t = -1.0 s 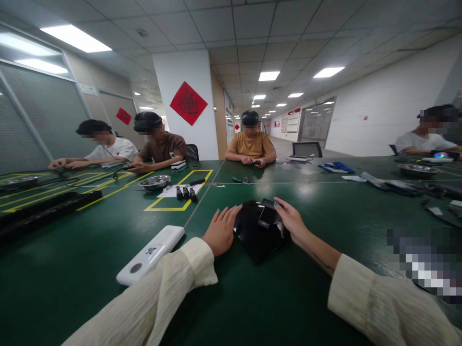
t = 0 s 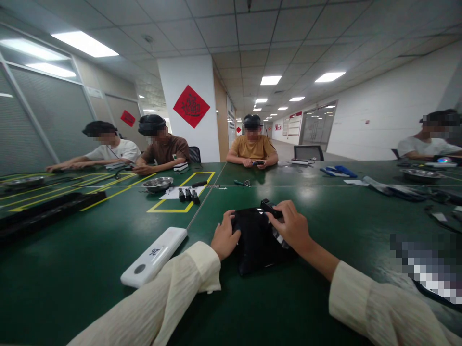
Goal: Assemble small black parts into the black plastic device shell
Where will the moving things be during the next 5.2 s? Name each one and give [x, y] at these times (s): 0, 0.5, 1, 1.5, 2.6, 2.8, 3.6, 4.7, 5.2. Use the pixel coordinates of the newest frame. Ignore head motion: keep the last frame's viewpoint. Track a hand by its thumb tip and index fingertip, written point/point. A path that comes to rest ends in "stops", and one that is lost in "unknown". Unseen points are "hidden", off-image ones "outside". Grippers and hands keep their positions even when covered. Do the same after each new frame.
small black part with clear plastic piece: [272, 214] [275, 212] [271, 213] [268, 213] [264, 213] [261, 211] [265, 212] [263, 224] [262, 228]
left hand: [237, 231]/[234, 212] [237, 232]/[235, 213] [238, 232]/[236, 213] [238, 232]/[237, 214] [256, 220]/[256, 224] [254, 220]/[255, 223] [254, 218]/[257, 225] [251, 225]/[258, 225] [252, 221]/[253, 228]
right hand: [270, 214]/[274, 210] [273, 212]/[273, 207] [270, 213]/[266, 206] [270, 217]/[261, 208] [272, 219]/[263, 207] [267, 218]/[262, 205] [271, 207]/[273, 205] [274, 215]/[269, 214] [273, 213]/[269, 215]

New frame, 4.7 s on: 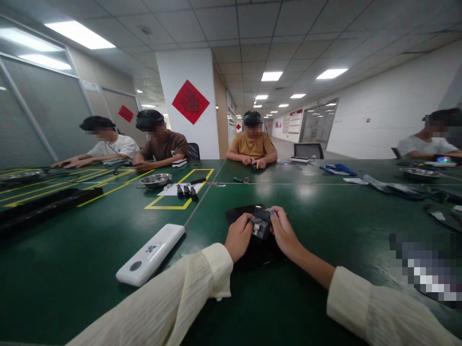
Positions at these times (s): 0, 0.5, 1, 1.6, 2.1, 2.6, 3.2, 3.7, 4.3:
small black part with clear plastic piece: [261, 222] [261, 226] [261, 224] [266, 222] [266, 222] [263, 224] [264, 223] [266, 216] [267, 209]
left hand: [250, 222]/[257, 223] [250, 219]/[251, 226] [255, 214]/[252, 220] [257, 221]/[262, 227] [257, 219]/[263, 224] [255, 218]/[261, 222] [258, 220]/[259, 228] [239, 212]/[241, 221] [243, 214]/[245, 224]
right hand: [272, 213]/[268, 212] [272, 211]/[267, 213] [276, 210]/[273, 211] [260, 224]/[272, 213] [261, 221]/[270, 206] [259, 233]/[270, 201] [259, 233]/[269, 210] unknown

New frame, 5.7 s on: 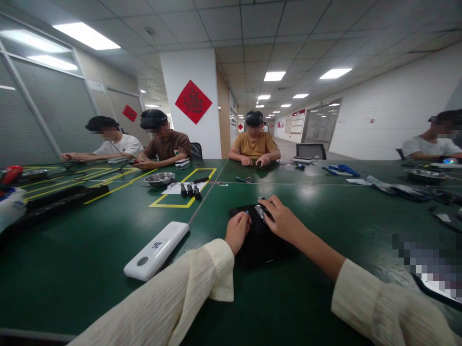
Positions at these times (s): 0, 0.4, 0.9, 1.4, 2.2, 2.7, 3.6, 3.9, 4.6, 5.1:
small black part with clear plastic piece: [263, 210] [265, 209] [277, 204] [274, 215] [267, 212] [261, 210] [265, 210] stops
left hand: [248, 213]/[249, 224] [248, 213]/[249, 224] [248, 214]/[249, 224] [248, 214]/[250, 224] [249, 213]/[250, 224] [249, 213]/[250, 225] [248, 215]/[249, 225] [248, 214]/[250, 225] [251, 216]/[252, 227] [259, 220]/[261, 220]
right hand: [267, 215]/[257, 203] [268, 215]/[260, 201] [283, 206]/[280, 193] [285, 213]/[275, 203] [274, 218]/[265, 202] [268, 222]/[257, 207] [289, 213]/[286, 211] [289, 217]/[284, 215] [289, 211]/[280, 208] [274, 225]/[265, 217]

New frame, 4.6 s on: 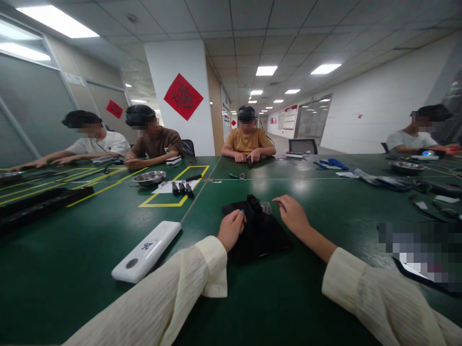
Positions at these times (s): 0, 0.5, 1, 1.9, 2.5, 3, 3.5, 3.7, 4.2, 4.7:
left hand: [244, 212]/[244, 223] [251, 216]/[253, 216] [252, 222]/[253, 225] [253, 224]/[257, 229] [250, 221]/[251, 233] [246, 216]/[248, 226] [241, 215]/[245, 214] [240, 214]/[244, 214] [244, 216]/[248, 221] [266, 235]/[262, 235]
right hand: [281, 205]/[272, 203] [266, 220]/[257, 213] [259, 229]/[247, 222] [258, 229]/[243, 224] [258, 227]/[245, 222] [258, 225]/[247, 216] [255, 288]/[252, 261] [254, 271]/[262, 256] [250, 261]/[263, 265] [265, 220]/[265, 233]

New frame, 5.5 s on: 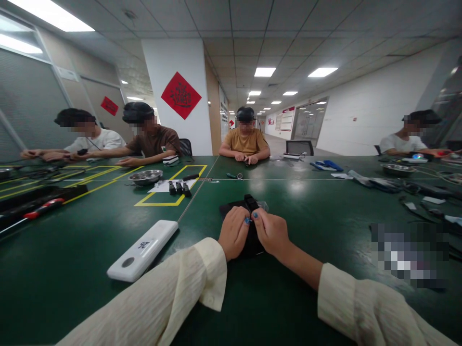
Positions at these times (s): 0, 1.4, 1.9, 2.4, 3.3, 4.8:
black plastic device shell: [253, 232] [262, 215] [260, 217] [255, 219] stops
left hand: [247, 220]/[251, 224] [242, 213]/[243, 215] [243, 215]/[242, 223] stops
right hand: [255, 215]/[253, 219] [270, 210]/[264, 212] [268, 210]/[259, 213] unknown

